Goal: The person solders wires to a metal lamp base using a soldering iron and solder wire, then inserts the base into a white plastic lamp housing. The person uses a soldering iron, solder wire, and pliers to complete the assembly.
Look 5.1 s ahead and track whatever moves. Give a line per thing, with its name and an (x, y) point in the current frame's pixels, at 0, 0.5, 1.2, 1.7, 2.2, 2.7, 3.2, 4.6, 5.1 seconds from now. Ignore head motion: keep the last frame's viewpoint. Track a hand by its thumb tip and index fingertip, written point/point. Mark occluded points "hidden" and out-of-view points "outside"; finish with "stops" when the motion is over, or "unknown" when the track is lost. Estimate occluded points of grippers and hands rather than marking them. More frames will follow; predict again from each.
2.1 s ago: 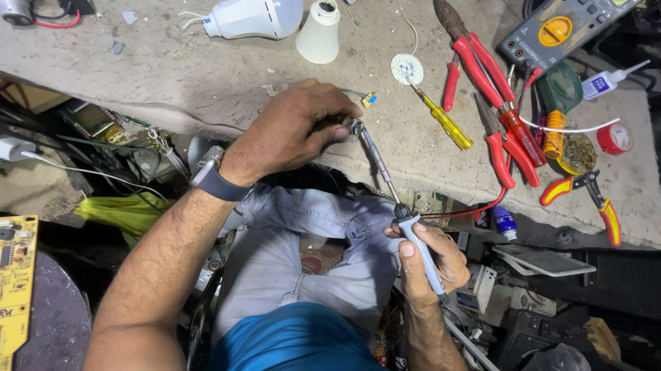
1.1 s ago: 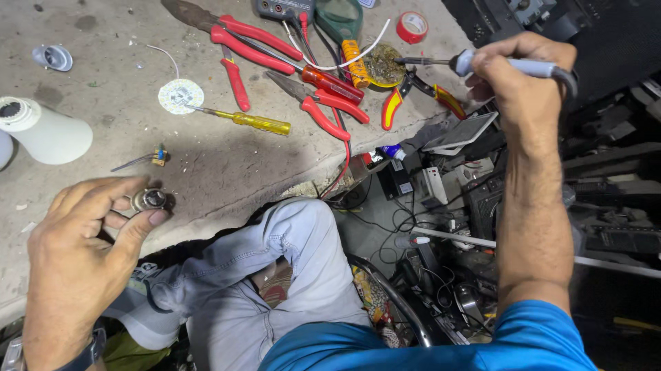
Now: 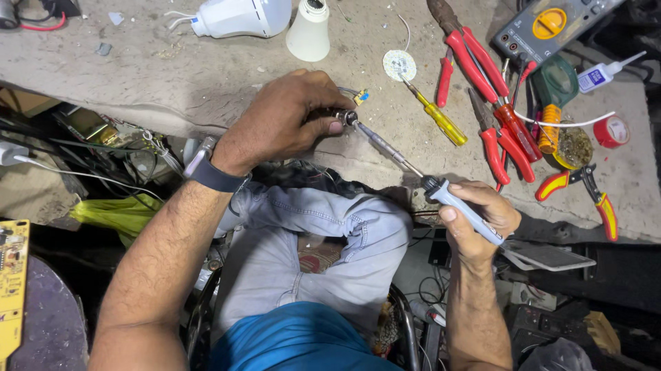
soldering iron with light blue handle: (433, 187) (435, 184) (436, 186) (443, 184) (454, 174) (459, 169) (446, 189) (426, 198) (413, 214)
small metal lamp base: (347, 117) (348, 116) (348, 117) (346, 122) (348, 124) (348, 124) (349, 127) (340, 124) (335, 126)
left hand: (342, 129)/(352, 106) (346, 129)/(355, 104) (345, 131)/(352, 107) (346, 139)/(348, 112) (342, 135)/(349, 113) (340, 134)/(348, 114) (339, 133)/(347, 115) (338, 141)/(342, 109) (334, 142)/(330, 118)
right hand: (446, 208)/(456, 188) (449, 206)/(459, 184) (453, 207)/(462, 185) (468, 206)/(472, 184) (475, 189)/(486, 171) (480, 179)/(488, 166) (460, 206)/(472, 187) (435, 219)/(451, 202) (424, 237)/(439, 217)

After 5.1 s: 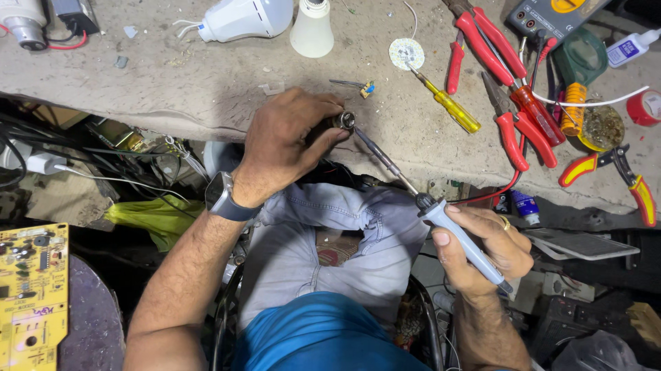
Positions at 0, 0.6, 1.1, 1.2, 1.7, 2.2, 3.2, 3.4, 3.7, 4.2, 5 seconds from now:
soldering iron with light blue handle: (428, 205) (427, 196) (437, 186) (435, 186) (426, 191) (426, 205) (422, 198) (435, 193) (435, 189) (464, 196) (443, 188)
left hand: (344, 137)/(339, 112) (348, 138)/(345, 111) (345, 136)/(348, 116) (345, 137)/(346, 116) (343, 139)/(346, 117) (341, 138)/(339, 113) (345, 138)/(343, 113) (343, 140)/(346, 118) (340, 138)/(345, 116) (339, 132)/(337, 111) (344, 123)/(346, 97)
right hand: (439, 228)/(455, 207) (439, 217)/(456, 198) (454, 205)/(464, 184) (450, 205)/(462, 188) (441, 209)/(455, 188) (441, 224)/(452, 206) (435, 220)/(448, 199) (454, 209)/(458, 188) (454, 204)/(458, 186) (477, 218)/(491, 200) (455, 209)/(462, 192)

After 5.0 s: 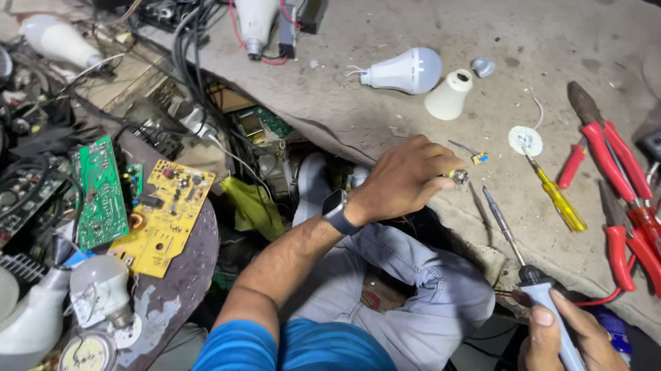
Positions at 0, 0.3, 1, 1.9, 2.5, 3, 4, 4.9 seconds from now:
soldering iron with light blue handle: (532, 279) (551, 299) (548, 302) (525, 283) (523, 285) (531, 283) (522, 276) (515, 283)
small metal lamp base: (458, 176) (457, 170) (460, 185) (469, 185) (465, 188) (461, 186) (454, 183) (455, 181)
left hand: (453, 183)/(462, 163) (449, 178)/(464, 157) (451, 187)/(471, 170) (458, 192)/(475, 176) (458, 200)/(468, 179) (457, 200)/(464, 175) (448, 195)/(458, 175) (450, 191)/(460, 171)
right hand: (541, 306)/(553, 293) (566, 325)/(580, 313) (552, 333)/(575, 317) (530, 317)/(555, 302) (530, 320)/(551, 302) (543, 317)/(555, 294) (532, 302)/(552, 287) (521, 314)/(544, 301)

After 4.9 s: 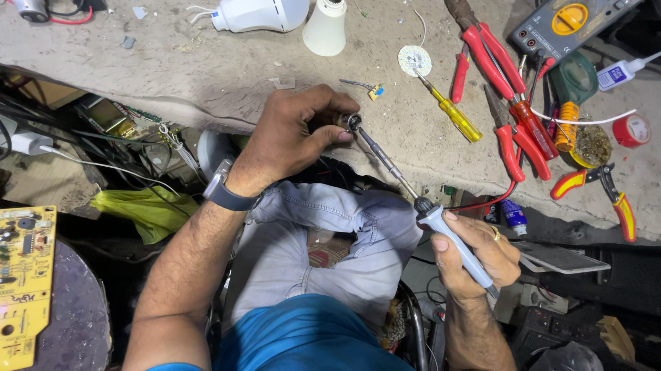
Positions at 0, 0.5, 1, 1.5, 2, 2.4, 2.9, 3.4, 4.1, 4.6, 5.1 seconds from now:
soldering iron with light blue handle: (427, 209) (471, 218) outside (590, 251) stops
small metal lamp base: (351, 122) (350, 121) (298, 125) (359, 116) (359, 121) (353, 124) (236, 71) (235, 66) (235, 59) stops
white LED bulb with two short wires: (263, 12) (263, 12) (263, 12) (263, 12) (263, 12) (263, 12) outside outside (307, 198) (320, 280) hidden
left hand: (349, 134)/(353, 110) (348, 132)/(353, 105) (307, 139)/(300, 115) (359, 134)/(363, 98) (359, 139)/(359, 110) (360, 138)/(352, 105) (253, 88)/(230, 52) (242, 36)/outside (354, 257)/(351, 252) (308, 266)/(317, 255) (301, 276)/(303, 263)
right hand: (438, 231)/(453, 212) (480, 244)/(497, 226) outside (613, 248)/(583, 247) (523, 209)/(524, 218) (423, 98)/(438, 100) (268, 47)/outside (294, 2)/outside (355, 277)/(350, 262) (325, 265)/(316, 268) (315, 268)/(309, 268)

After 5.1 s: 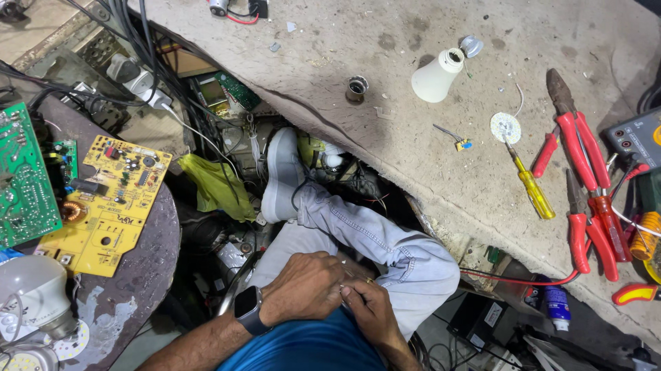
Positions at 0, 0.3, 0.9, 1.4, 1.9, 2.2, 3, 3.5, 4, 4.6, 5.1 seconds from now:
white LED bulb with two short wires: hidden hidden hidden hidden hidden hidden (414, 301) (465, 331) outside (650, 342) (643, 264)
round yellow tin of flux: outside outside outside outside outside outside outside outside (659, 274) (592, 251) (504, 208)
left hand: (336, 292)/(341, 281) (333, 295)/(332, 286) (359, 269)/(360, 249) (367, 263)/(368, 256) (334, 230)/(334, 231) (389, 261)/(394, 239) (411, 283)/(426, 274) (469, 293)/(509, 286) (631, 269)/outside (555, 276)/(649, 200) (495, 250)/(527, 147)
right hand: (346, 289)/(340, 287) (339, 295)/(336, 291) (384, 258)/(380, 258) (379, 259)/(379, 258) (410, 252)/(408, 252) (405, 258)/(405, 256) (419, 284)/(415, 279) (474, 330)/(470, 325) outside outside (528, 205)/(545, 211)

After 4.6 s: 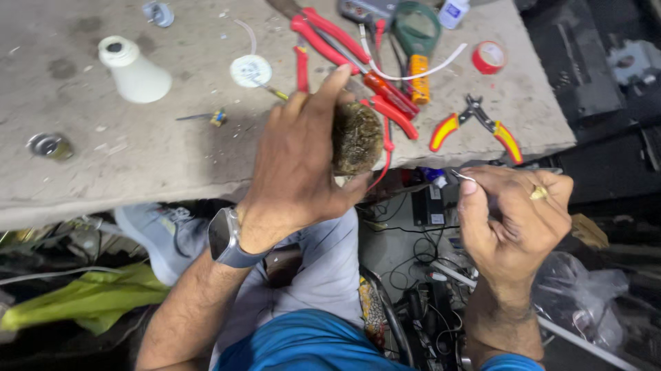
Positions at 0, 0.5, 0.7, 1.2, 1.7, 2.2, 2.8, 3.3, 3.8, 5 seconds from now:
white LED bulb with two short wires: (443, 175) (394, 121) (397, 124) (382, 121) (384, 124) (422, 178) (458, 230) (367, 197) (307, 187) (191, 223)
round yellow tin of flux: (356, 138) (268, 153) (267, 154) (262, 158) (266, 157) (281, 145) (468, 88) (444, 83) stops
left hand: (360, 175)/(339, 69) (308, 188)/(223, 90) (309, 191)/(226, 88) (309, 191)/(218, 92) (309, 193)/(219, 95) (316, 183)/(221, 80) (469, 110)/(474, 31) (382, 226)/(361, 167) (312, 216)/(288, 170) (188, 223)/(154, 208)
right hand: (466, 175)/(470, 182) (301, 129)/(318, 124) (302, 127)/(316, 124) (288, 130)/(307, 136) (285, 131)/(305, 136) (346, 136)/(361, 145) (498, 211)/(487, 203) (398, 171)/(390, 171) (335, 154)/(335, 152) (205, 181)/(205, 177)

